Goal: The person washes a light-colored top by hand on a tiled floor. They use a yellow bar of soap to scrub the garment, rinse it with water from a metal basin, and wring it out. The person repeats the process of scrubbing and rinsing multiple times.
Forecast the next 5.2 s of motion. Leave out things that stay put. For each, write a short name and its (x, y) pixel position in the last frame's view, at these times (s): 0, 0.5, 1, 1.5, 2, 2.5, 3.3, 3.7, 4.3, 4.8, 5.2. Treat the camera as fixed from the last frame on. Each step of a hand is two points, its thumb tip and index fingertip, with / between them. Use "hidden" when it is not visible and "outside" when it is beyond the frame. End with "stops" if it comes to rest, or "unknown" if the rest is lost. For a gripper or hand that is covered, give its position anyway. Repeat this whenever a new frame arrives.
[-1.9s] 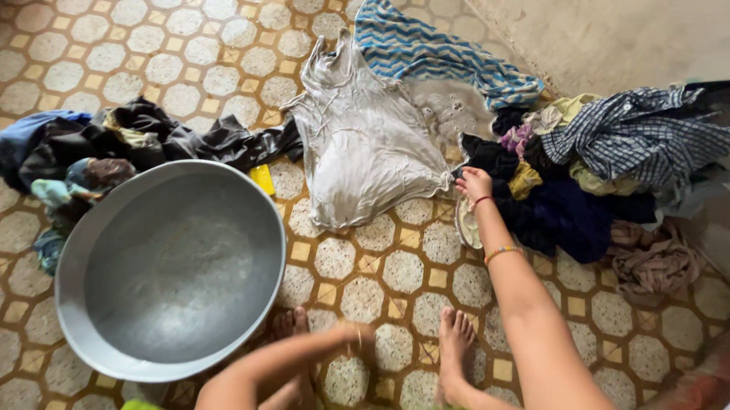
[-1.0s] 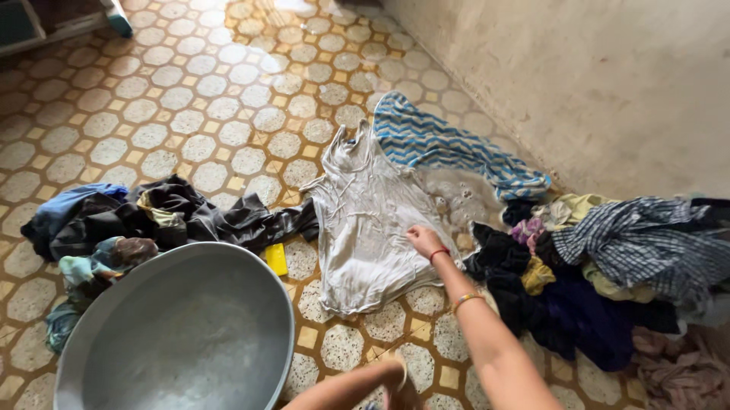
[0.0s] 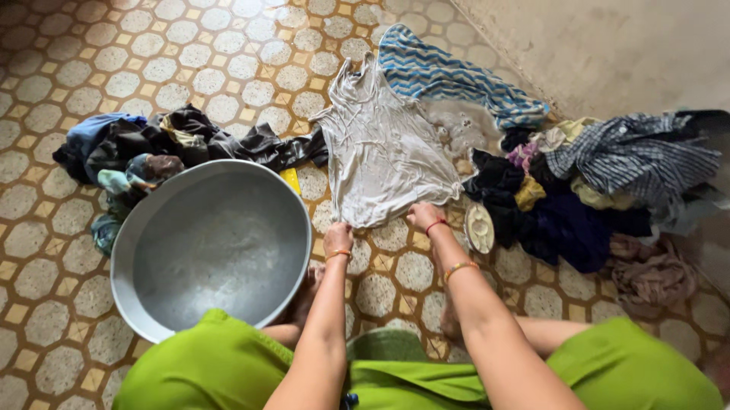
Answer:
light grey tank top: (382, 150) (373, 155) (372, 153) (372, 160) (358, 148) (359, 119) (366, 167) (361, 173) stops
left hand: (352, 226)/(350, 226) (355, 222)/(352, 221) (360, 149)/(357, 148) (341, 155)/(327, 140) (318, 138)/(299, 130) (349, 190)/(343, 184) (372, 230)/(364, 232) (369, 206)/(369, 202) (364, 193)/(360, 192) (359, 180)/(356, 179) (338, 164)/(328, 166)
right hand: (406, 217)/(409, 212) (408, 191)/(409, 187) (413, 180)/(435, 172) (409, 176)/(431, 164) (389, 135)/(400, 117) (383, 172)/(382, 165) (400, 214)/(403, 209) (401, 217)/(410, 183) stops

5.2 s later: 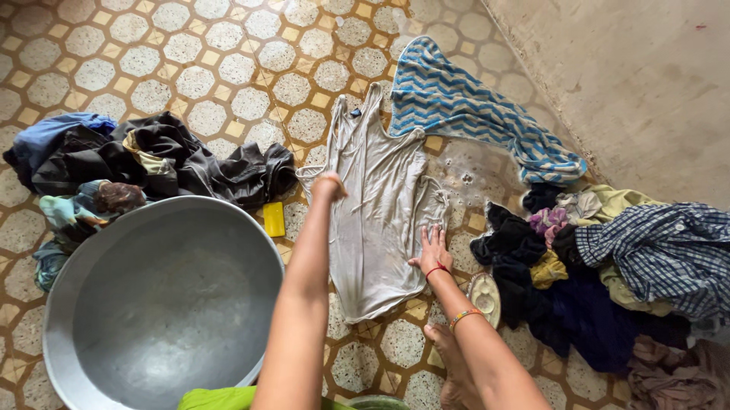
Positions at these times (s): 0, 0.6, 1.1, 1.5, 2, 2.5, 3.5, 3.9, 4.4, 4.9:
light grey tank top: (374, 207) (368, 210) (378, 209) (376, 212) (380, 212) (366, 212) (372, 194) (368, 194) (360, 191) (358, 192)
oval cream scrub brush: (485, 300) (485, 300) (485, 300) (485, 300) (485, 300) (485, 300) (496, 308) (422, 253) (402, 234) (401, 224)
left hand: (348, 194)/(337, 194) (303, 156)/(298, 157) (356, 167)/(353, 164) (349, 152)/(348, 155) (389, 157)/(388, 141) (339, 164)/(319, 149) (395, 292)/(396, 269) (387, 300)/(389, 291) (402, 330)/(405, 294) (401, 333)/(404, 297)
right hand: (409, 264)/(424, 226) (410, 265)/(424, 226) (410, 266)/(425, 227) (411, 265)/(426, 226) (415, 262)/(428, 226) (409, 218)/(423, 194) (470, 298)/(480, 258) (423, 270)/(407, 243) (390, 240)/(388, 231) (393, 218)/(393, 214)

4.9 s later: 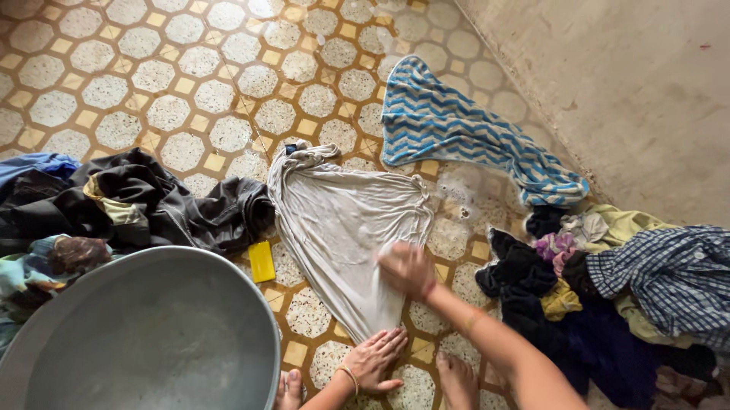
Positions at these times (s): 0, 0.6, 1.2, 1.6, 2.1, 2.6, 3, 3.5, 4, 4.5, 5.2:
light grey tank top: (348, 228) (348, 238) (351, 235) (350, 235) (354, 230) (344, 232) (344, 246) stops
oval cream scrub brush: (396, 262) (410, 219) (366, 230) (347, 212) (326, 226) (403, 225) (395, 270) stops
left hand: (404, 381)/(404, 338) (404, 382)/(405, 338) (411, 373)/(409, 336) (418, 376)/(410, 331) (415, 374)/(409, 334) (397, 285)/(395, 284) (388, 320)/(378, 325) (345, 279)/(341, 278) (343, 267)/(341, 268) (338, 259)/(344, 258) (164, 320)/(182, 313)
right hand: (386, 256)/(386, 252) (392, 228)/(394, 212) (356, 239)/(358, 224) (328, 226)/(328, 213) (315, 231)/(315, 214) (386, 232)/(396, 212) (381, 281)/(391, 256) (384, 277)/(396, 253) stops

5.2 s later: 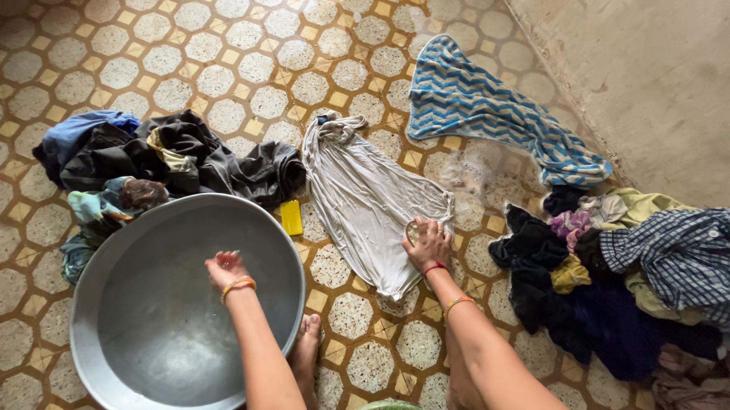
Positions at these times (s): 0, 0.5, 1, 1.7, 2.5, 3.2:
left hand: (206, 255)/(221, 250) (409, 216)/(410, 218) (387, 232)/(388, 232) (402, 267)/(390, 242) stops

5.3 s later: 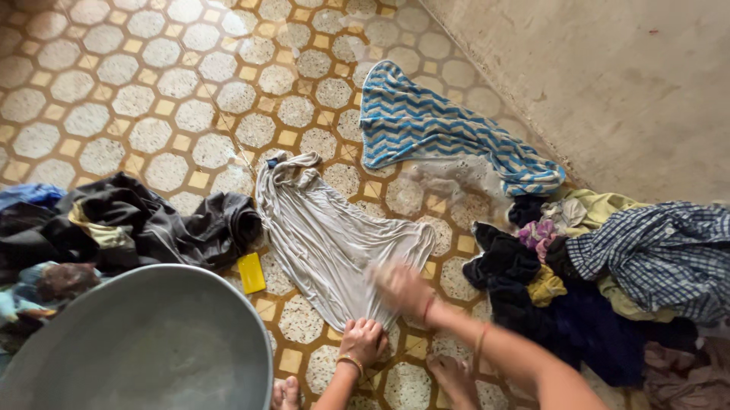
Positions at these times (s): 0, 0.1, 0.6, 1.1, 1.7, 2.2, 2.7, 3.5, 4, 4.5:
light grey tank top: (340, 245) (338, 243) (334, 242) (340, 277) (325, 279) (332, 268) (334, 264) (338, 279) (358, 283) (367, 290)
oval cream scrub brush: (388, 281) (395, 279) (421, 227) (448, 315) (385, 328) (366, 305) (338, 302) (285, 269) (347, 210) (353, 214)
left hand: (384, 336)/(376, 333) (383, 335)/(375, 331) (386, 322)/(374, 322) (363, 372)/(357, 366) (416, 387)/(414, 353) (418, 391)/(419, 345) (399, 364)/(401, 328) (409, 358)/(417, 334) (354, 270)/(325, 251) (357, 257)/(356, 245)
right hand: (391, 259)/(384, 245) (389, 271)/(380, 258) (408, 236)/(410, 205) (447, 327)/(428, 300) (377, 344)/(359, 322) (342, 254)/(337, 240) (322, 291)/(325, 279) (284, 279)/(273, 266) (335, 217)/(341, 195) (340, 223)/(345, 201)

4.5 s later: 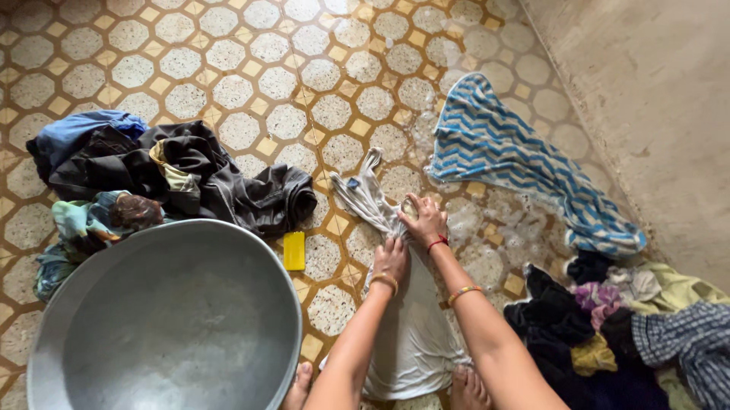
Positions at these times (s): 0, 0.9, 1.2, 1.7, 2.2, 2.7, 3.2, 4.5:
light grey tank top: (405, 290) (388, 310) (386, 298) (389, 273) (386, 278) (383, 274) (388, 278) (393, 270)
oval cream scrub brush: (416, 213) (470, 265) stops
dark grey garment: (245, 196) (245, 196) (245, 196) (245, 196) (216, 189) (226, 191) stops
left hand: (402, 254)/(404, 242) (365, 245)/(346, 249) (351, 187)/(345, 188) (345, 163)/(333, 154) (255, 181)/(229, 178) (344, 217)/(339, 221) (318, 236)/(298, 238) (344, 150)/(347, 154)
right hand: (398, 218)/(408, 196) (399, 218)/(411, 208) (394, 200)/(389, 198) (411, 178)/(411, 168) (399, 226)/(407, 207) (421, 226)/(428, 227) (473, 233)/(477, 236) (426, 164)/(428, 158)

